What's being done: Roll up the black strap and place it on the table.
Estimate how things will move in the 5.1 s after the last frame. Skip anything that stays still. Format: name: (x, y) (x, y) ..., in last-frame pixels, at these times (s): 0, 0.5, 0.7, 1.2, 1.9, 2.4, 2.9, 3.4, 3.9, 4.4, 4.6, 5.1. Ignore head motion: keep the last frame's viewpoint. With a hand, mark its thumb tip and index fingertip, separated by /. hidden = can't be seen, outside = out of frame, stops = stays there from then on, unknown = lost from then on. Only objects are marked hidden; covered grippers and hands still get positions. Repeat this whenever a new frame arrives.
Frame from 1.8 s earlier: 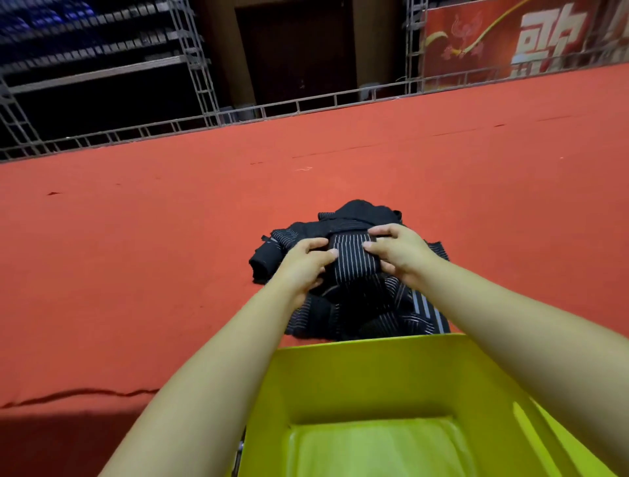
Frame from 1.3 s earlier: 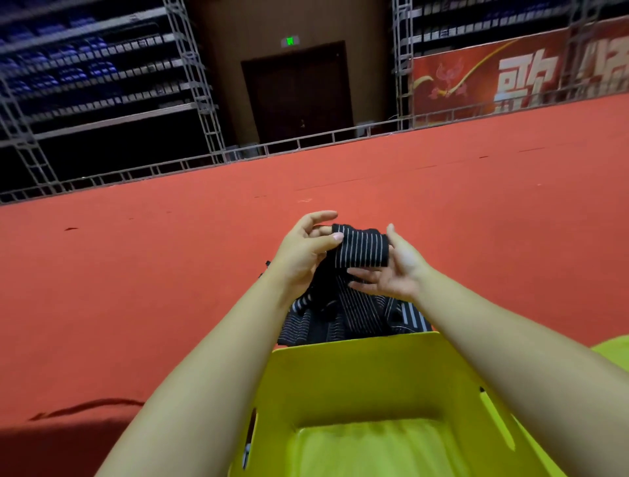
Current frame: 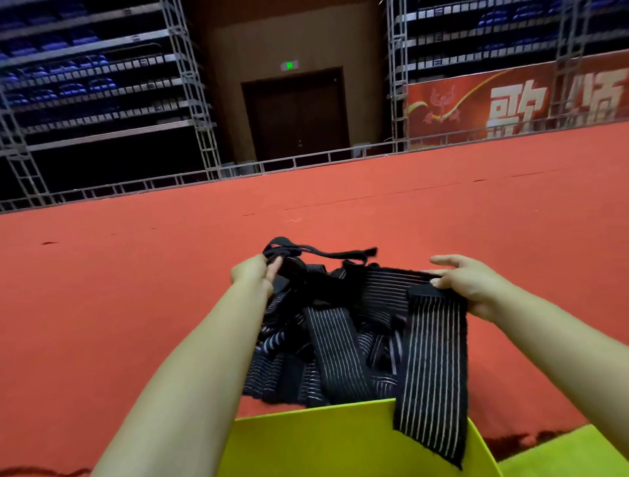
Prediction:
black strap with white stripes: (429, 339) (422, 319) (411, 316) (340, 387) (310, 413) (293, 424) outside outside (286, 463) (305, 464) (339, 452) (349, 442)
black strap with white stripes: hidden hidden hidden hidden hidden hidden hidden hidden (355, 327) (390, 330) (393, 337) (420, 308)
left hand: (271, 260)/(270, 257) (344, 258)/(347, 283) (328, 239)/(340, 252) (331, 300)/(333, 268) (294, 321)/(307, 284) (279, 330)/(242, 264) (283, 334)/(261, 290) (265, 331)/(259, 330) (269, 363)/(263, 366) (308, 351)/(293, 361) (345, 332)/(329, 336) (343, 328)/(339, 328)
right hand: (435, 287)/(424, 265) (416, 245)/(415, 238) (405, 257)/(405, 249) (389, 328)/(384, 322) (403, 297)/(403, 300) (318, 266)/(320, 297) (346, 300)/(333, 307) (378, 286)/(384, 297) (353, 354)/(362, 317) (394, 305)/(384, 315) (386, 305)/(377, 307) (429, 276)/(431, 296)

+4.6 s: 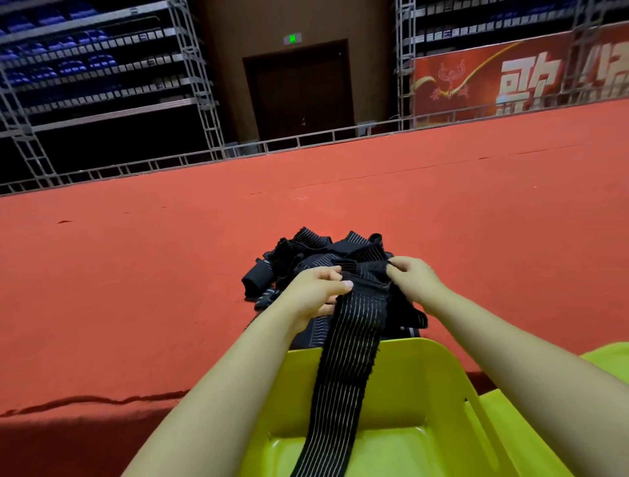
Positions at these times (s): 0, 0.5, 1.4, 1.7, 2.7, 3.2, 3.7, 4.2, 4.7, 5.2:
black strap with white stripes: (345, 372) (353, 370) (328, 362) (320, 412) (360, 304) outside (400, 470) outside outside (354, 407)
black strap with white stripes: (391, 292) (415, 266) (415, 333) (423, 404) outside outside (400, 470) outside outside (352, 407)
left hand: (350, 283)/(337, 284) (348, 282)/(345, 282) (299, 268)/(295, 278) (277, 300)/(275, 314) (330, 314)/(325, 305) (350, 352)/(369, 321) (336, 355)/(366, 327) (328, 362)/(343, 348) (314, 371)/(326, 349) (288, 257)/(288, 242)
right hand: (386, 265)/(378, 267) (424, 239)/(425, 255) (419, 268)/(408, 271) (413, 307)/(408, 314) (398, 362)/(392, 339) (442, 362)/(428, 325) (402, 331)/(412, 329) (401, 356)/(415, 363) (385, 356)/(400, 367) (350, 229)/(344, 208)

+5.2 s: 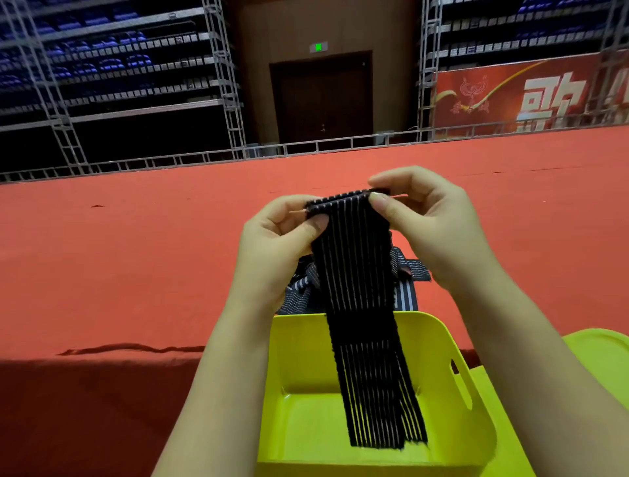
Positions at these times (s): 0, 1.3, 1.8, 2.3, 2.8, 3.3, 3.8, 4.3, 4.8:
black strap with white stripes: (364, 320) (360, 370) (370, 366) (375, 368) (368, 365) (370, 364) (369, 333) (372, 325) (370, 326)
black strap with white stripes: (362, 320) (360, 370) (370, 366) (375, 368) (368, 365) (370, 364) (369, 333) (372, 325) (370, 326)
left hand: (323, 219)/(326, 206) (332, 318)/(348, 299) (342, 317)/(350, 297) (356, 312)/(360, 300) (359, 316)/(343, 284) (348, 328)/(340, 284) (334, 309)/(333, 299) (340, 306)/(340, 300) (351, 294)/(350, 280)
right hand: (369, 199)/(367, 182) (391, 311)/(374, 293) (386, 310)/(387, 283) (382, 313)/(381, 296) (387, 319)/(378, 287) (382, 325)/(381, 289) (380, 259)/(381, 235) (380, 250)/(381, 225) (379, 254)/(381, 234)

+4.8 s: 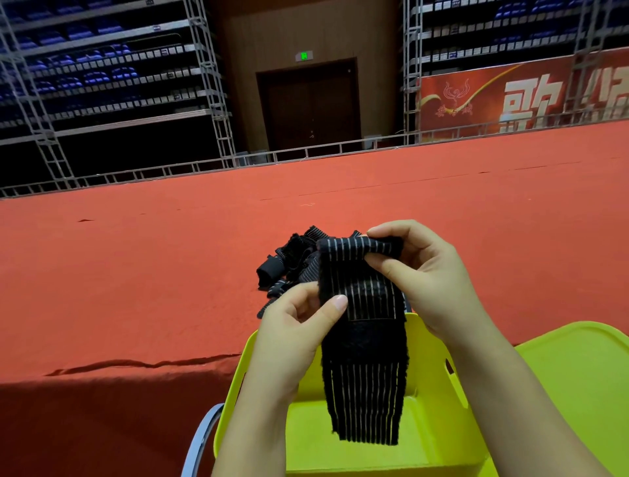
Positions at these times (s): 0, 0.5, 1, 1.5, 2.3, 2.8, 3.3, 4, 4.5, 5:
black strap with white stripes: (364, 329) (360, 343) (360, 350) (363, 350) (364, 344) (357, 346) (352, 349) (363, 347) (362, 343) (342, 309)
black strap with white stripes: (364, 329) (360, 343) (360, 350) (363, 350) (364, 344) (357, 346) (352, 349) (363, 347) (362, 343) (342, 309)
left hand: (343, 299)/(341, 284) (340, 294)/(345, 285) (337, 268)/(337, 302) (342, 303)/(349, 287) (336, 306)/(334, 270) (339, 312)/(329, 273) (331, 296)/(333, 268) (331, 311)/(336, 277) (340, 325)/(330, 273) (335, 286)/(319, 254)
right hand: (369, 257)/(369, 238) (363, 273)/(364, 258) (368, 292)/(369, 282) (367, 287)/(359, 264) (389, 280)/(377, 259) (378, 299)/(380, 269) (376, 312)/(385, 293) (375, 305)/(375, 273) (373, 311)/(371, 274) (376, 316)/(376, 311)

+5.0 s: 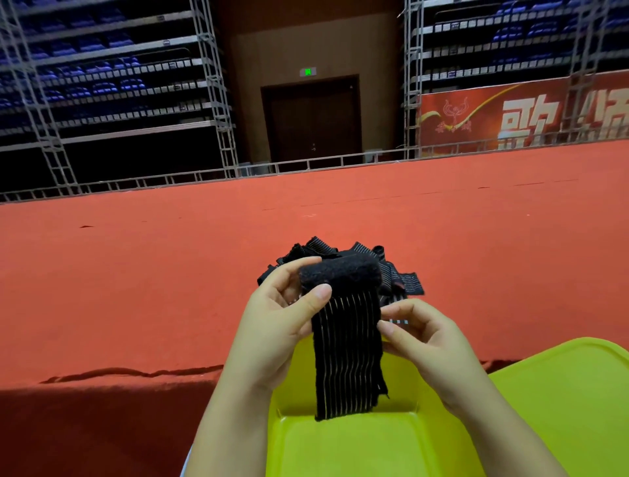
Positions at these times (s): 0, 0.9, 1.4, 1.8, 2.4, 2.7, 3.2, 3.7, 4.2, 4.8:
black strap with white stripes: (346, 320) (351, 326) (354, 327) (363, 322) (359, 330) (364, 331) (367, 334) (367, 335) (359, 333) (366, 330)
black strap with white stripes: (346, 320) (351, 326) (354, 327) (363, 322) (359, 330) (364, 331) (367, 334) (367, 335) (359, 333) (366, 330)
left hand: (340, 296)/(324, 264) (322, 285)/(324, 257) (330, 307)/(341, 282) (348, 320)/(350, 292) (337, 316)/(337, 278) (342, 321)/(338, 278) (348, 300)/(340, 288) (343, 321)/(343, 289) (343, 329)/(338, 295) (351, 347)/(344, 309)
right hand: (380, 328)/(380, 322) (367, 320)/(376, 308) (385, 295)/(366, 268) (381, 303)/(368, 275) (369, 308)/(371, 276) (378, 315)/(372, 284) (379, 322)/(384, 290) (384, 313)/(373, 293) (366, 323)/(374, 284) (378, 324)/(379, 295)

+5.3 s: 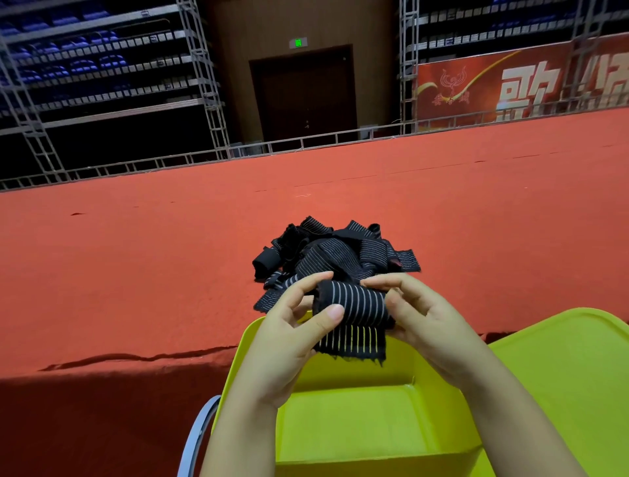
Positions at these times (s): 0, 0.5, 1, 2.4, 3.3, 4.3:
black strap with white stripes: (353, 310) (349, 293) (340, 289) (231, 314) (229, 309) (229, 309)
black strap with white stripes: (353, 310) (349, 293) (340, 289) (231, 314) (229, 309) (229, 309)
black strap with white stripes: hidden hidden hidden (312, 261) (327, 263) (337, 238)
left hand: (345, 315)/(337, 275) (336, 301)/(332, 277) (348, 302)/(342, 268) (231, 309)/(229, 308) (310, 273)/(302, 264) (317, 237)/(319, 233)
right hand: (378, 300)/(364, 288) (360, 307)/(364, 277) (341, 313)/(353, 284) (321, 310)/(321, 292) (380, 276)/(381, 265) (381, 253)/(380, 251)

